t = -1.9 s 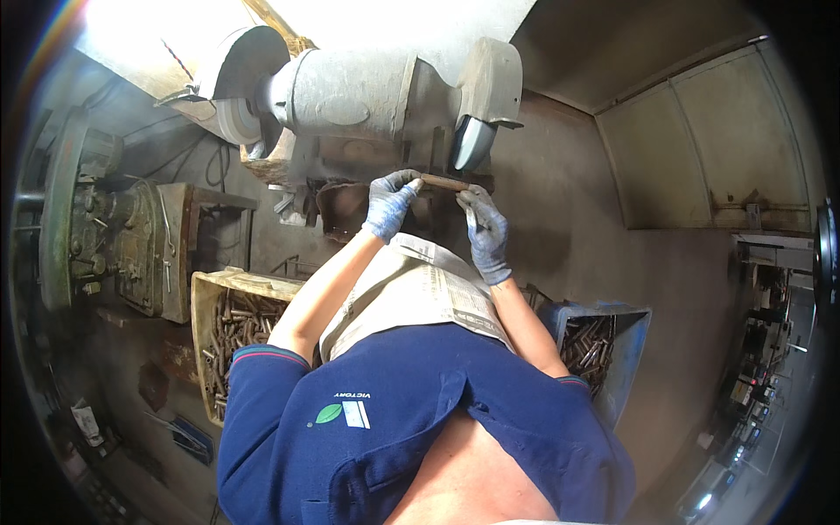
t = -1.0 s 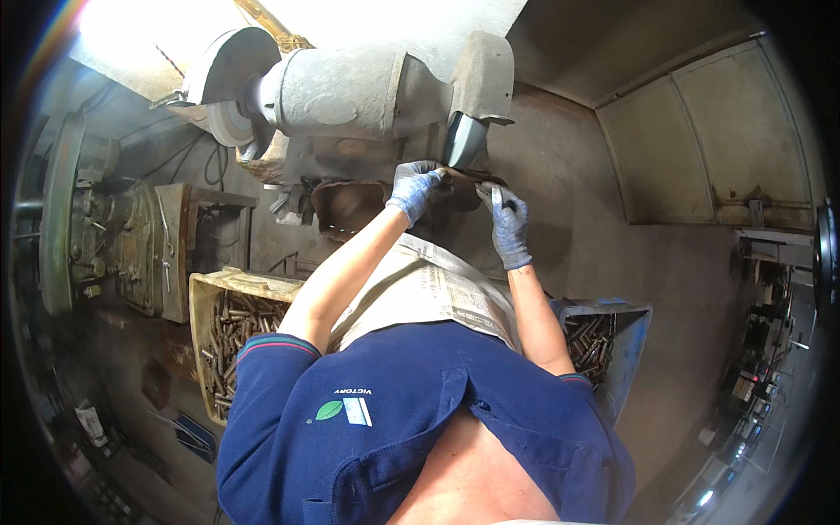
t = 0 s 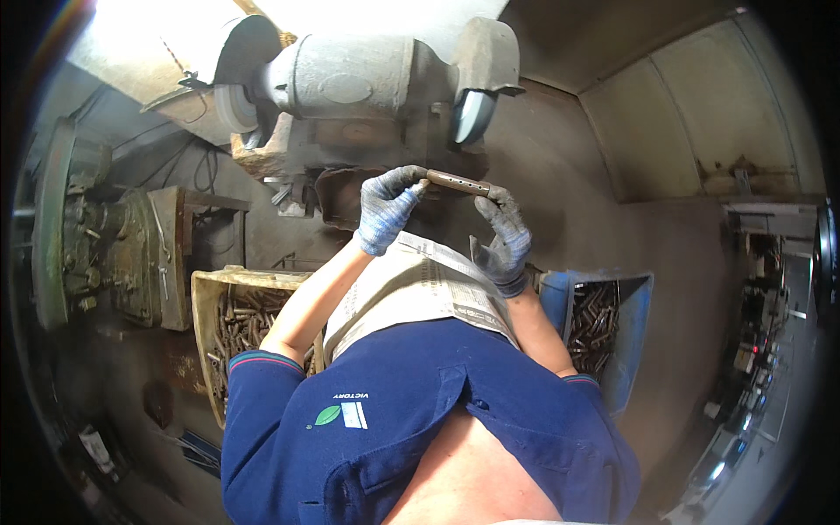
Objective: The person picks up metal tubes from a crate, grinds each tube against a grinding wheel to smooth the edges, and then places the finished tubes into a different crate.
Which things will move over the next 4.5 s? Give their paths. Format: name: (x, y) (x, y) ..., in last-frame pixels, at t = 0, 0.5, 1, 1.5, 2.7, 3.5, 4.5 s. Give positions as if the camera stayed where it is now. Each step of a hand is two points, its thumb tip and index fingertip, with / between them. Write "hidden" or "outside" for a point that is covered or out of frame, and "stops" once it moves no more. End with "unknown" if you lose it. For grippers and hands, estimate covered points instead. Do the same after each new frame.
rusty metal tube: (458, 182) (600, 314) hidden hidden hidden hidden hidden
rusty metal tube: hidden hidden hidden hidden hidden (382, 236) (457, 205)
left hand: (424, 186)/(426, 177) (371, 209)/(375, 204) (267, 284)/(267, 278) (259, 373)/(252, 366) (265, 377)/(262, 381) (375, 250)/(382, 236) (418, 211)/(421, 203)
right hand: (469, 231)/(480, 200) (597, 332)/(605, 326) (492, 246)/(492, 234) (465, 220)/(458, 215) (459, 232)/(454, 229) (406, 253)/(398, 236) (472, 236)/(479, 226)

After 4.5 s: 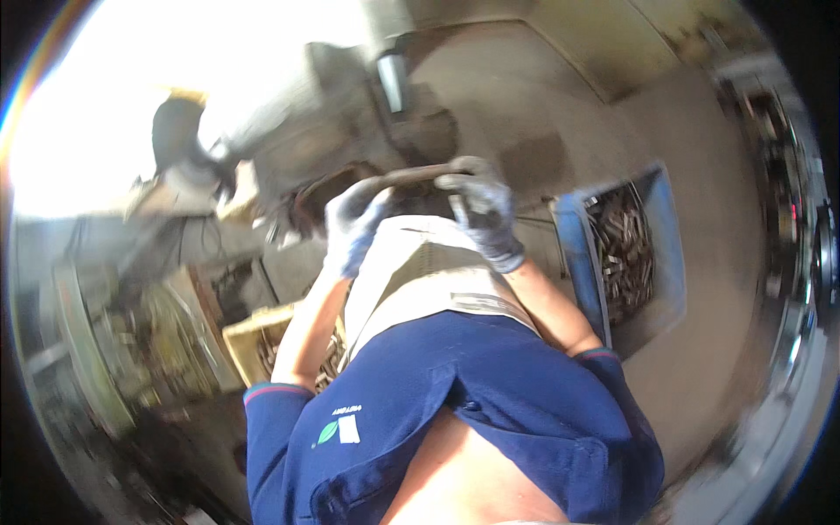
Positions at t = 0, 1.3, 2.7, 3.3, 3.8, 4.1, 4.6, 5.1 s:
rusty metal tube: (417, 173) (411, 132) (414, 123) (378, 133) (336, 176) (325, 199) (351, 178) (402, 144)
left hand: (386, 196)/(388, 187) (388, 142)/(392, 140) (394, 125)/(398, 126) (358, 141)/(360, 138) (316, 190)/(320, 190) (308, 210)/(313, 210) (323, 191)/(333, 189) (372, 147)/(378, 152)
right hand: (443, 196)/(445, 183) (438, 146)/(433, 133) (440, 125)/(432, 123) (411, 127)/(401, 127) (371, 164)/(358, 162) (362, 154)/(345, 174) (394, 200)/(382, 172) (431, 162)/(425, 146)

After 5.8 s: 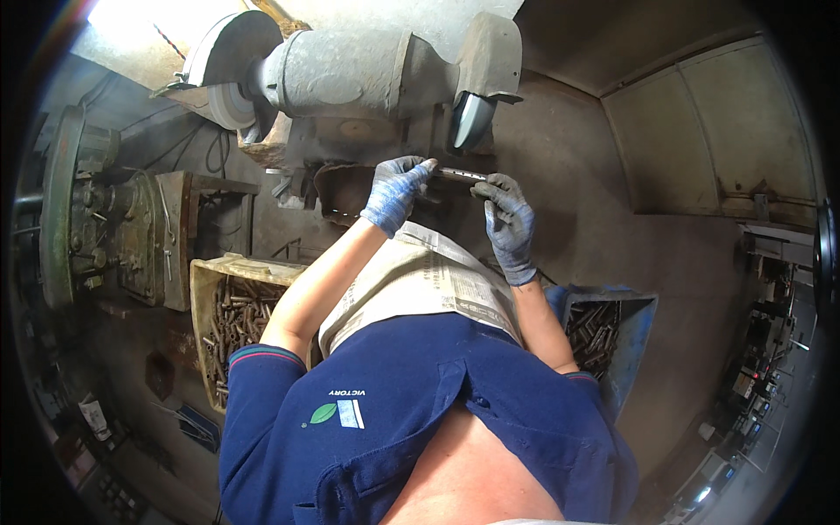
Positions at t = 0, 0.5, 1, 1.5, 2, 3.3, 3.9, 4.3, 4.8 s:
rusty metal tube: (461, 175) (468, 174) (463, 162) (463, 157) (465, 158) (454, 167) (458, 155) (436, 148) (454, 190)
left hand: (433, 164)/(436, 170) (439, 169)/(442, 167) (440, 160)/(443, 160) (443, 151)/(446, 151) (446, 150)/(448, 153) (425, 169)/(428, 162) (440, 148)/(444, 150) (417, 145)/(420, 145) (422, 192)/(426, 182)
right hand: (484, 199)/(479, 188) (497, 202)/(488, 187) (488, 184)/(485, 173) (489, 172)/(482, 166) (489, 169)/(480, 167) (477, 199)/(474, 181) (486, 172)/(478, 167) (468, 163)/(456, 159) (468, 236)/(475, 210)

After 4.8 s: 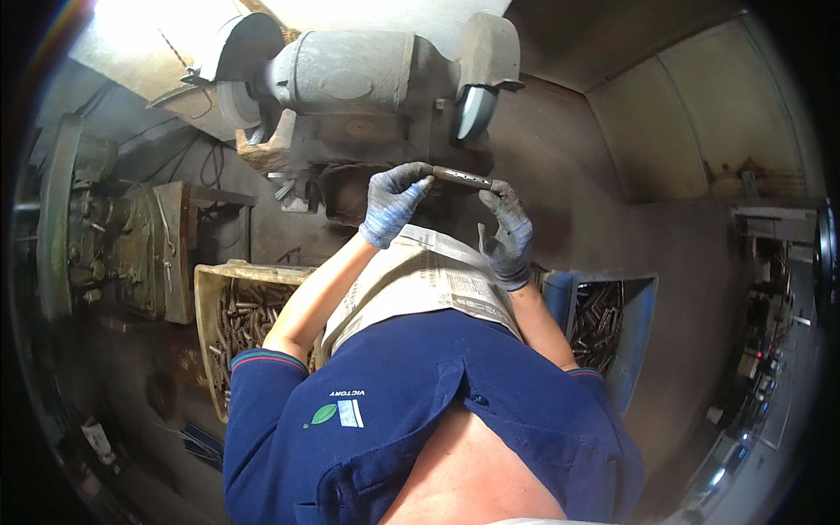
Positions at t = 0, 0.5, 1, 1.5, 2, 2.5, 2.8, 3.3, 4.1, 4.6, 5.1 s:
rusty metal tube: (462, 177) (516, 223) (465, 160) (457, 146) (456, 161) (600, 256) hidden hidden hidden hidden hidden
rusty metal tube: hidden hidden hidden hidden hidden hidden hidden hidden hidden (266, 282) (395, 217)
left hand: (430, 182)/(433, 172) (487, 214)/(493, 210) (445, 157)/(448, 157) (435, 141)/(438, 141) (427, 160)/(430, 158) (455, 189)/(457, 183) (376, 212)/(380, 209) (235, 324)/(233, 320) (255, 341)/(254, 339) (243, 276)/(257, 265) (398, 194)/(417, 199)
right hand: (478, 219)/(484, 194) (519, 264)/(533, 242) (487, 179)/(484, 173) (478, 160)/(471, 157) (472, 199)/(477, 176) (590, 287)/(602, 276) (601, 312)/(607, 310) (533, 211)/(532, 204) (505, 216)/(503, 209) (463, 231)/(455, 219) (414, 231)/(411, 213)

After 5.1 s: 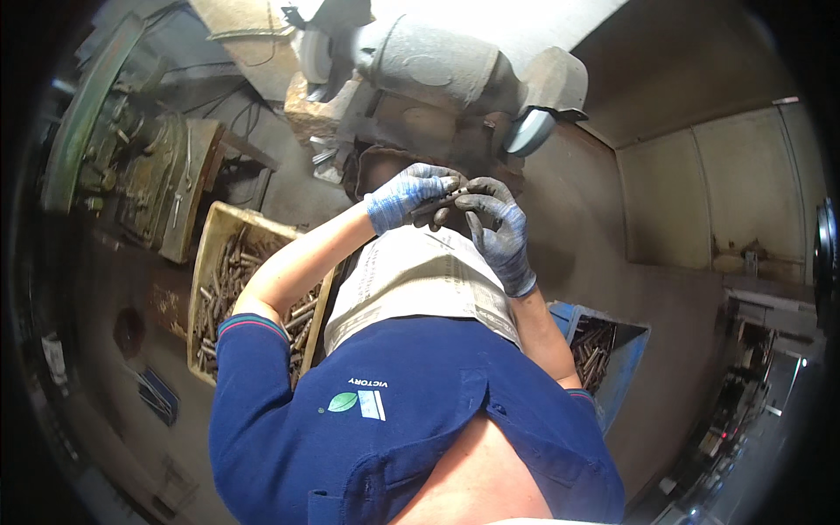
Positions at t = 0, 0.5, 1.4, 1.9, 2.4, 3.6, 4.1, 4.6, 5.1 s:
rusty metal tube: (444, 199) (485, 196) (517, 172) (523, 171) (494, 157) (490, 160) (506, 167) (517, 170) (488, 154)
left hand: (454, 179)/(466, 191) (467, 162)/(473, 172) (495, 167)/(496, 164) (504, 164)/(507, 165) (474, 152)/(476, 151) (465, 155)/(469, 153) (475, 167)/(478, 162) (500, 161)/(502, 163) (470, 146)/(473, 149)
right hand: (459, 217)/(461, 199) (513, 213)/(505, 207) (547, 189)/(534, 184) (547, 187)/(538, 182) (523, 173)/(510, 170) (516, 186)/(509, 175) (526, 202)/(524, 182) (542, 190)/(532, 183) (512, 174)/(502, 168)

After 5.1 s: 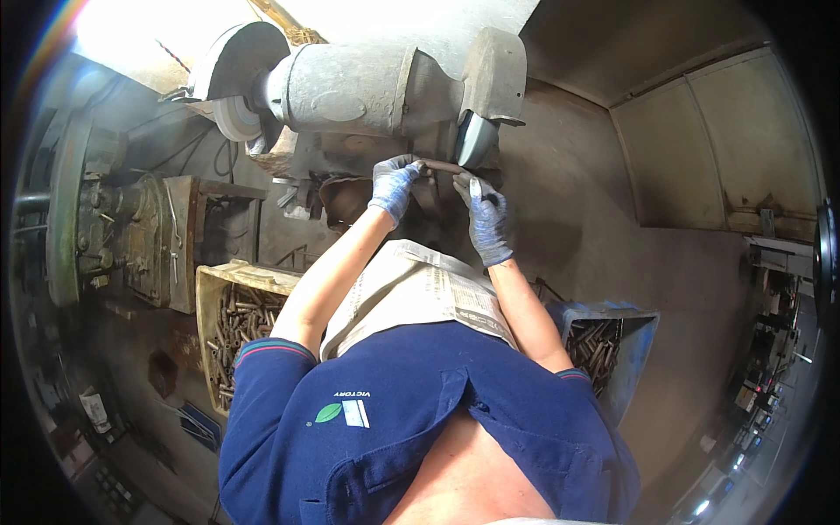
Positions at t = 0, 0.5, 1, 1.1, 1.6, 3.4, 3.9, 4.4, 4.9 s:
rusty metal tube: (444, 167) (458, 187) (466, 181) (467, 179) (471, 173) (554, 289) hidden hidden hidden
left hand: (422, 162)/(426, 164) (430, 175)/(429, 182) (440, 179)/(444, 180) (442, 178)/(445, 179) (450, 167)/(454, 169) (456, 223)/(461, 215) (350, 225)/(355, 219) (230, 357)/(225, 352) (244, 358)/(238, 353)
right hand: (472, 184)/(462, 177) (473, 228)/(474, 205) (486, 210)/(484, 195) (488, 206)/(485, 194) (494, 190)/(489, 185) (533, 324)/(558, 306) (568, 332)/(571, 328) (505, 253)/(503, 244) (495, 248)/(491, 241)

